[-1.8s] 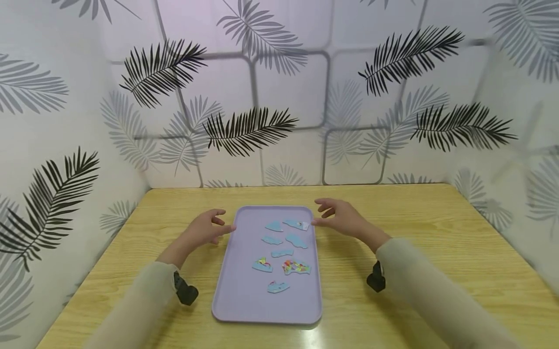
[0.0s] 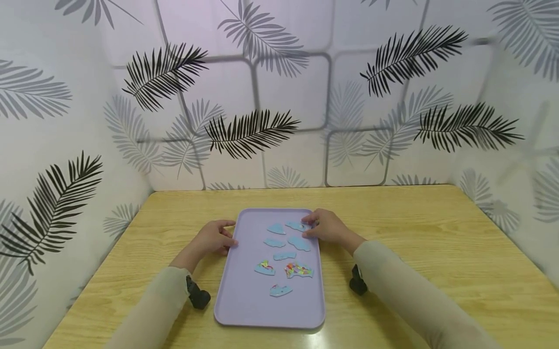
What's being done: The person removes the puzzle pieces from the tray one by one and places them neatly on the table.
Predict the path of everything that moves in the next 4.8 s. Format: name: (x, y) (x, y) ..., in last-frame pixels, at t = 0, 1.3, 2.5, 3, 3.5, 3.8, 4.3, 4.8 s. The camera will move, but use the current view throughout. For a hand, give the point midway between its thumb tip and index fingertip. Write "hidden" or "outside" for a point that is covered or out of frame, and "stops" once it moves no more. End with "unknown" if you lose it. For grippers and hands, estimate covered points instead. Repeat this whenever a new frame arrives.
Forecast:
light blue puzzle piece with white end: (299, 227) (298, 227) (314, 212) (327, 203) (336, 201) stops
right hand: (303, 223) (303, 223) (318, 209) (330, 202) (338, 199) stops

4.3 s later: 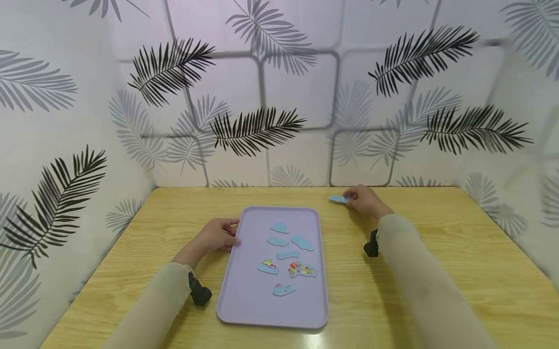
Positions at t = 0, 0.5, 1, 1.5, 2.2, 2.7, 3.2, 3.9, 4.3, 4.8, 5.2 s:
right hand: (341, 197) (340, 200) (339, 201) (340, 201) (340, 199) (339, 197) (331, 203) (319, 217) (310, 227) (305, 235) (303, 237)

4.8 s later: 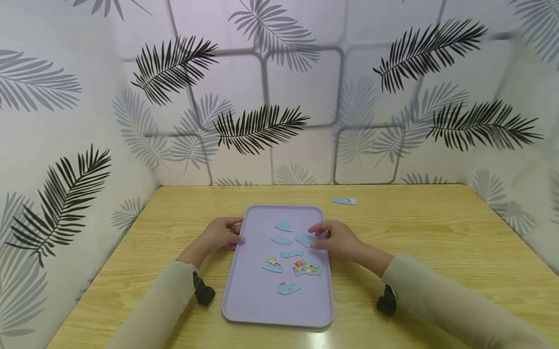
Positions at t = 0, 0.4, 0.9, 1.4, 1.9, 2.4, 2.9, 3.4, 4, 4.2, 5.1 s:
wavy light blue puzzle piece: (306, 240) (306, 240) (306, 240) (305, 240) (305, 241) (308, 240) (310, 236) (315, 230) (330, 221) (334, 220) (347, 210)
right hand: (309, 233) (307, 236) (305, 237) (305, 237) (306, 237) (308, 236) (311, 233) (315, 227) (328, 219) (331, 217) (343, 207)

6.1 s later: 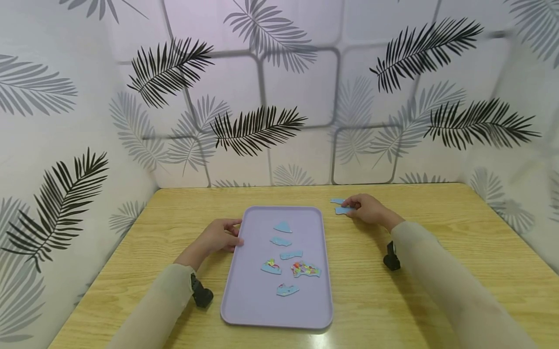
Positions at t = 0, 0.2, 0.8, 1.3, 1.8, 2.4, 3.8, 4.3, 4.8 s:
right hand: (341, 208) (342, 207) (342, 206) (342, 207) (343, 204) (336, 208) (306, 236) (299, 245) (296, 247)

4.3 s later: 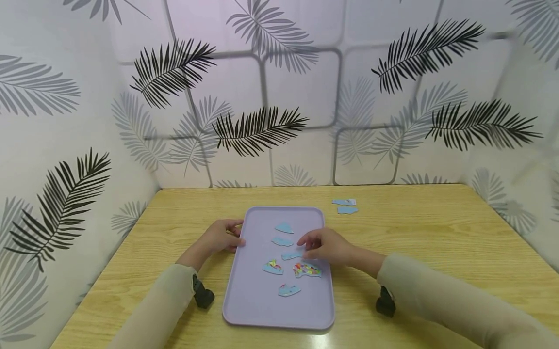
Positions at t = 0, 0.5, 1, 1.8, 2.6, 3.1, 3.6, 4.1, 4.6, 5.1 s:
narrow light blue puzzle piece: (293, 255) (293, 255) (291, 255) (291, 257) (293, 256) (293, 254) (298, 246) (312, 237) (328, 228) (343, 221)
right hand: (301, 245) (297, 248) (296, 249) (296, 249) (298, 248) (300, 245) (305, 238) (317, 230) (332, 222) (345, 217)

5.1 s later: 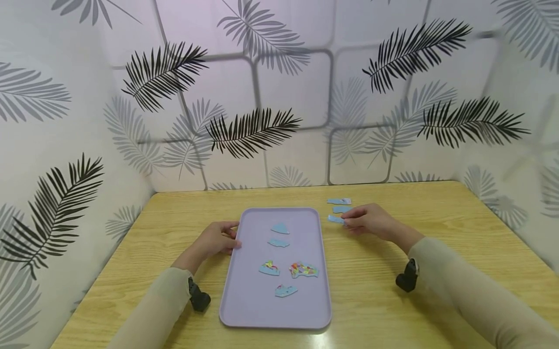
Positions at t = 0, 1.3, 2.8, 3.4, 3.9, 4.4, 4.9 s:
right hand: (340, 216) (348, 211) (349, 209) (340, 209) (322, 211) (301, 214) (287, 217)

